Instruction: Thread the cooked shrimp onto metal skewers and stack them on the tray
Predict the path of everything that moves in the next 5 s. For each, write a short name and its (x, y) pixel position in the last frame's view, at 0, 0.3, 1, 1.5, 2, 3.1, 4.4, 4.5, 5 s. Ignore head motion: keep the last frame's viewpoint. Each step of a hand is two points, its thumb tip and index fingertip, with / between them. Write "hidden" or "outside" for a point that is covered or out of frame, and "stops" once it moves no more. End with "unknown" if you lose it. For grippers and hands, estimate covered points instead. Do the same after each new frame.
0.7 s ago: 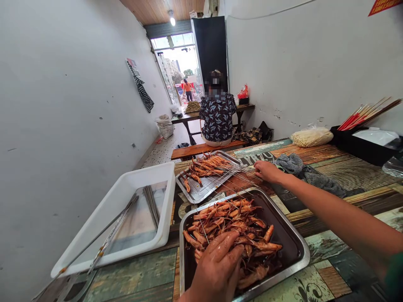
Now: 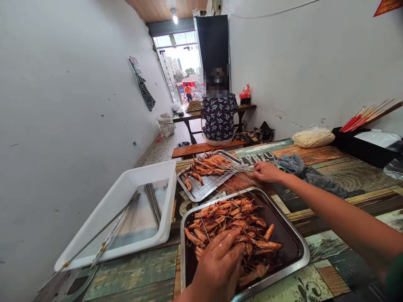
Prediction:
thin metal skewer: hidden hidden hidden hidden hidden hidden (280, 178) (294, 186) (302, 193)
left hand: (236, 256)/(247, 247) (236, 256)/(247, 247) (236, 256)/(246, 247) (236, 256)/(246, 247) (237, 255)/(247, 246) (237, 255)/(246, 246) (236, 254)/(243, 245) (234, 251)/(240, 240) (224, 234)/(227, 229)

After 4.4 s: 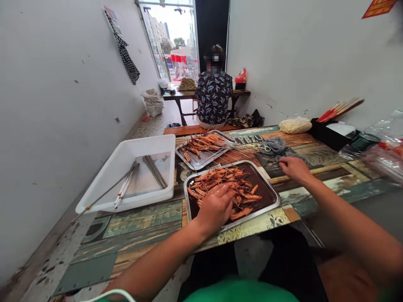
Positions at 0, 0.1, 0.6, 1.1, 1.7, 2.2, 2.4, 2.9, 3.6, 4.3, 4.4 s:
thin metal skewer: (266, 154) (276, 161) (280, 166) (296, 172) (295, 217) (292, 225) (283, 228) (276, 220) (267, 224) (270, 218) (270, 217)
left hand: (231, 199)/(237, 194) (230, 197)/(234, 191) (222, 189)/(223, 186) (249, 203)/(244, 197) (244, 187)/(241, 189) (253, 191)/(255, 188) (234, 192)/(237, 190) (224, 193)/(222, 190) (227, 191)/(229, 190) (234, 185)/(229, 185) (233, 182)/(230, 180)
right hand: (276, 166)/(275, 165) (287, 174)/(289, 170) (288, 180)/(292, 177) (306, 200)/(297, 196) (315, 253)/(300, 236) (311, 260)/(293, 241) (302, 254)/(283, 233) (295, 249)/(280, 230) (287, 257)/(276, 246) (293, 260)/(281, 245) (294, 260)/(282, 245)

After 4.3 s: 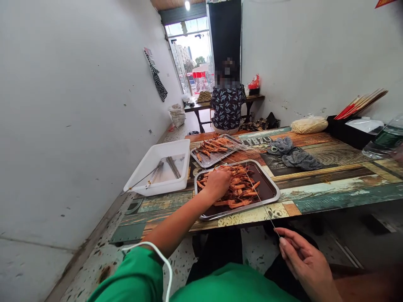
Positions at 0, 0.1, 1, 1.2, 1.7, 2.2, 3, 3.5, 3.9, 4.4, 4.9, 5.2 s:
thin metal skewer: (264, 206) (263, 206) (259, 207) (258, 207) (253, 208) (250, 208) stops
right hand: (280, 241)/(274, 232) (280, 241)/(274, 231) (271, 240)/(265, 230) (270, 240)/(264, 230) (266, 242)/(262, 228) (264, 240)/(260, 231) (268, 249)/(258, 233) (270, 251)/(259, 231) (272, 251)/(261, 231) stops

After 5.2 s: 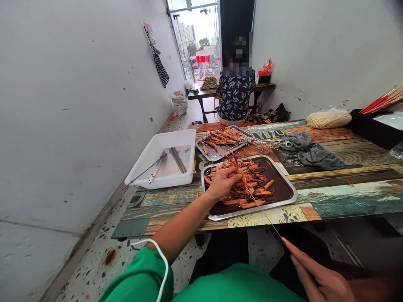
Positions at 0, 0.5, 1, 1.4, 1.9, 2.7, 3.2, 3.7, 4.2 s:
thin metal skewer: (264, 212) (265, 211) (264, 211) (262, 204) stops
right hand: (295, 265)/(283, 240) (294, 264)/(281, 238) (288, 260)/(276, 239) (273, 230)/(267, 212) (272, 225)/(262, 209) (274, 217)/(263, 208) (273, 222)/(264, 209) stops

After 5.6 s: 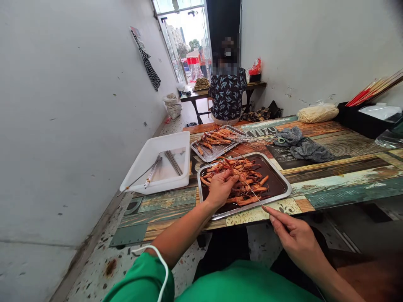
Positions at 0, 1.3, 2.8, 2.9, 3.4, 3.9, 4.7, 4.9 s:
right hand: (271, 217)/(261, 206) (269, 219)/(261, 205) (267, 214)/(261, 203) (265, 215)/(257, 205) (259, 211)/(253, 206) (261, 210)/(255, 205) (255, 202)/(249, 202) (254, 205)/(250, 199)

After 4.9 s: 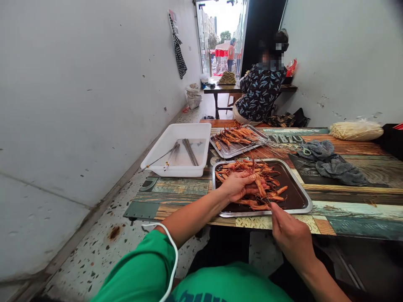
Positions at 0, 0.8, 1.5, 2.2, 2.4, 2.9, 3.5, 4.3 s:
thin metal skewer: (269, 204) (264, 204) (266, 202) (297, 206) (308, 200) (312, 206) (318, 214) (312, 211)
cooked orange shrimp: (259, 185) (257, 185) (257, 183) (277, 180) (288, 177) (288, 178) (288, 181) (287, 183)
right hand: (271, 213)/(267, 207) (265, 206)/(259, 205) (266, 202)/(258, 203) (307, 227)/(300, 213) (321, 217)/(311, 205) unknown

